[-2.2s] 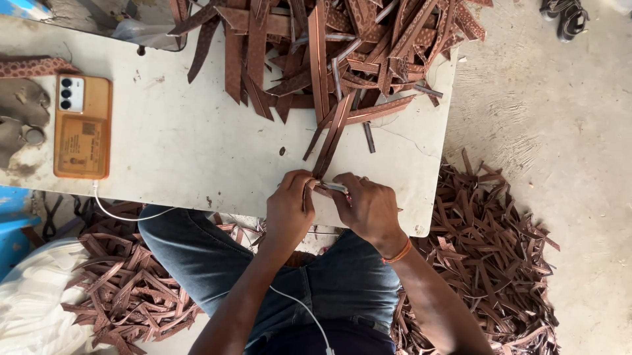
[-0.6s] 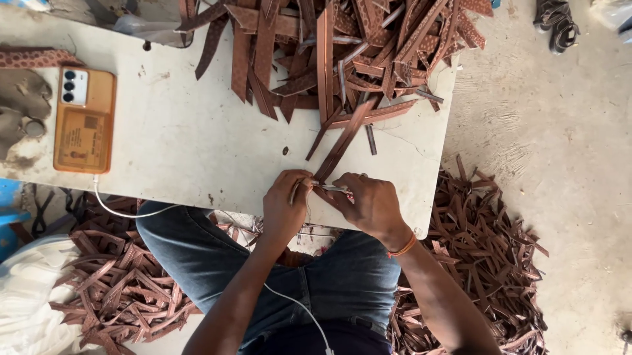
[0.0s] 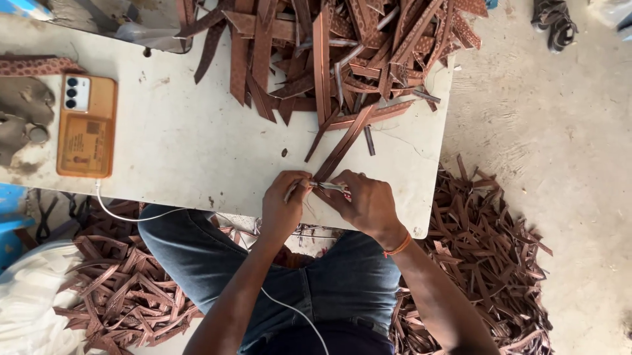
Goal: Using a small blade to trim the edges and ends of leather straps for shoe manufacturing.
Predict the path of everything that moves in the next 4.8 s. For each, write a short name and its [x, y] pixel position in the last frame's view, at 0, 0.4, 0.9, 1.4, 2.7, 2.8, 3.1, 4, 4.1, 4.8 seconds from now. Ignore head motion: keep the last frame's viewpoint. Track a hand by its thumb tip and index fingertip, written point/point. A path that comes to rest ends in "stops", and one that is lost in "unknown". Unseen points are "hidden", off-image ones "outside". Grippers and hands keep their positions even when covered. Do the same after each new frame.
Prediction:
small metal snips with red handle: [334, 186] [329, 183] [321, 187] [327, 189] [339, 191] [333, 200] [337, 189] [349, 153] [346, 176] [347, 192]
brown V-shaped leather strap: [324, 174] [323, 172] [323, 176] [322, 174] [320, 175] [320, 178] [290, 214] hidden hidden hidden
brown V-shaped leather strap: [325, 115] [325, 115] [325, 115] [325, 115] [325, 115] [325, 115] [325, 115] [323, 130] [319, 161] [323, 183]
left hand: [306, 182]/[309, 178] [302, 181]/[307, 180] [301, 179]/[307, 179] [299, 179]/[300, 181] [283, 173]/[293, 176] [284, 174]/[293, 177] [259, 199]/[269, 197] [285, 256]/[280, 248] [292, 247]/[289, 244] [317, 207]/[316, 192]
right hand: [332, 191]/[338, 185] [326, 188]/[334, 183] [319, 192]/[326, 187] [321, 192]/[331, 187] [320, 197]/[335, 180] [316, 204]/[333, 189] [316, 234]/[312, 226] [349, 149]/[352, 128] [346, 172]/[346, 159] [339, 191]/[348, 186]

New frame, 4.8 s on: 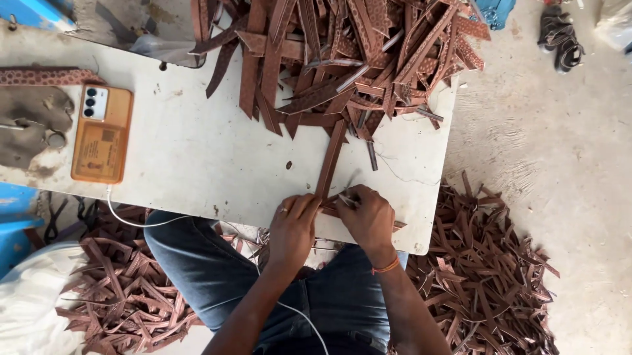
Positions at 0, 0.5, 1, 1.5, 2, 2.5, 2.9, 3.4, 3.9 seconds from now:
small metal snips with red handle: [348, 201] [331, 227] [354, 217] [359, 225] [350, 219] [332, 208] [329, 211] [331, 208] [325, 208]
left hand: [318, 215]/[317, 201] [317, 222]/[319, 201] [324, 217]/[321, 208] [323, 220]/[320, 210] [319, 208]/[318, 205] [314, 205]/[315, 204] [319, 208]/[316, 204] [311, 203]/[313, 201] [310, 202]/[312, 200]
right hand: [340, 200]/[349, 195] [327, 227]/[325, 215] [346, 226]/[355, 200] [345, 222]/[350, 200] [337, 221]/[343, 207] [335, 212]/[339, 208] stops

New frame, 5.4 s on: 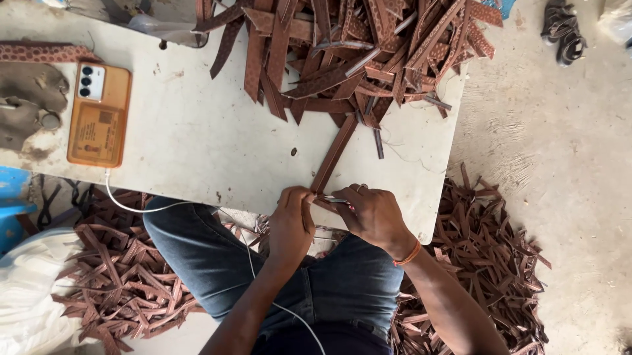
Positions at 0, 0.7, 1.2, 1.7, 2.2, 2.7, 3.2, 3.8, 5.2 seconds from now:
small metal snips with red handle: [336, 200] [332, 198] [328, 196] [358, 228] [365, 196] [374, 156] [361, 218] [372, 192] [351, 198]
brown V-shaped leather strap: [319, 185] [320, 187] [320, 186] [334, 205] [266, 205] hidden hidden hidden hidden
brown V-shaped leather strap: hidden hidden hidden hidden hidden [364, 107] [352, 215] [334, 180] [344, 182]
left hand: [310, 197]/[309, 195] [302, 191]/[305, 193] [289, 189]/[297, 192] [274, 239]/[272, 245] [293, 236]/[288, 231] [302, 236]/[303, 229] [340, 219]/[331, 206] [329, 195]/[328, 183] [335, 192]/[333, 191]
right hand: [339, 204]/[338, 197] [331, 203]/[336, 195] [328, 199]/[336, 197] [348, 227]/[354, 218] [276, 174]/[278, 150] [371, 146]/[378, 125] [360, 213]/[351, 197] [361, 188]/[366, 180] [352, 203]/[356, 196]

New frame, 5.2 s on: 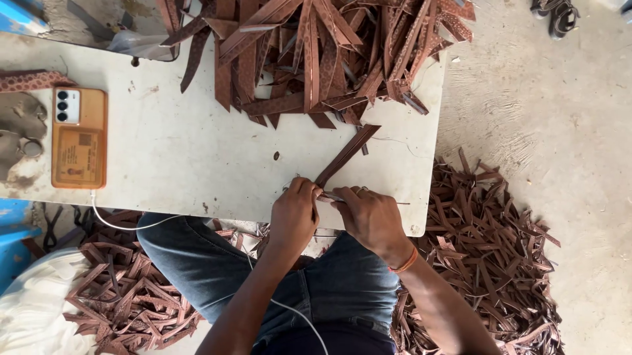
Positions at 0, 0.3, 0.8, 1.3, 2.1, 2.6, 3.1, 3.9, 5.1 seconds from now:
small metal snips with red handle: [332, 197] [329, 195] [334, 197] [333, 195] [336, 199] [331, 197] [332, 196] [330, 195] [354, 199]
left hand: [317, 192]/[315, 191] [318, 193]/[314, 192] [317, 193]/[312, 194] [318, 194]/[314, 194] [313, 194]/[311, 195] [317, 195]/[313, 197] [308, 190]/[308, 189] [306, 189]/[305, 191] [302, 191]/[306, 192]

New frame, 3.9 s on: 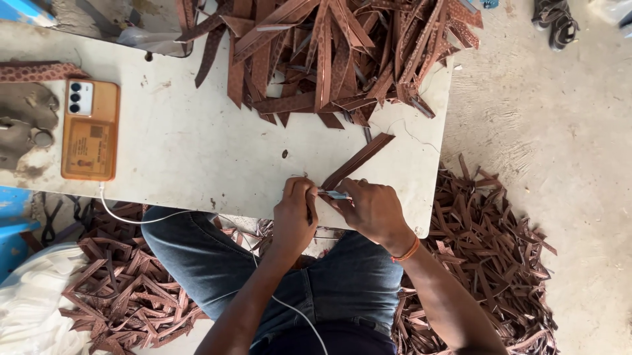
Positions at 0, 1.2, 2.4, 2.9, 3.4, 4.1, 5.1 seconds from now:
small metal snips with red handle: [337, 195] [361, 200] [333, 59] [425, 145] [356, 186] [341, 213] [343, 208]
brown V-shaped textured leather strap: [281, 19] [281, 19] [300, 6] [365, 153] [321, 181] [326, 181] [329, 185]
left hand: [313, 189]/[312, 190] [309, 191]/[313, 191] [305, 240]/[300, 234] [308, 244]/[308, 242] [317, 205]/[314, 192] [324, 208]/[320, 193] [320, 195]/[319, 194]
right hand: [333, 200]/[342, 192] [339, 200]/[344, 194] [319, 62]/[338, 37] [418, 114]/[408, 100] [350, 184]/[343, 164] [338, 219]/[331, 204] [340, 207]/[340, 196]

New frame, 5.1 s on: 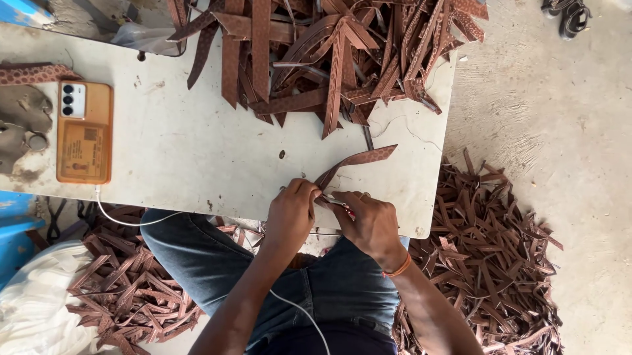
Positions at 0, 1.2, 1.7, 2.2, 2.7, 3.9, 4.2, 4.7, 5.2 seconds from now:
small metal snips with red handle: [339, 205] [331, 198] [329, 195] [327, 193] [327, 195] [323, 191] [345, 192] [351, 218] [324, 206]
brown V-shaped textured leather strap: [324, 182] [323, 181] [322, 179] [322, 179] [321, 180] [322, 178] [318, 180] [321, 200] [311, 185]
left hand: [316, 193]/[315, 192] [309, 190]/[308, 190] [305, 184]/[308, 188] [308, 190]/[308, 190] [299, 184]/[304, 187] [301, 185]/[304, 187] [297, 184]/[302, 187] [292, 211]/[298, 211] [293, 197]/[293, 194]
right hand: [336, 204]/[336, 193] [333, 202]/[335, 194] [330, 200]/[331, 194] [331, 195]/[335, 192] [328, 198]/[330, 191] [322, 197]/[330, 190] [332, 196]/[338, 188] [344, 216]/[341, 216] [318, 211]/[322, 193]

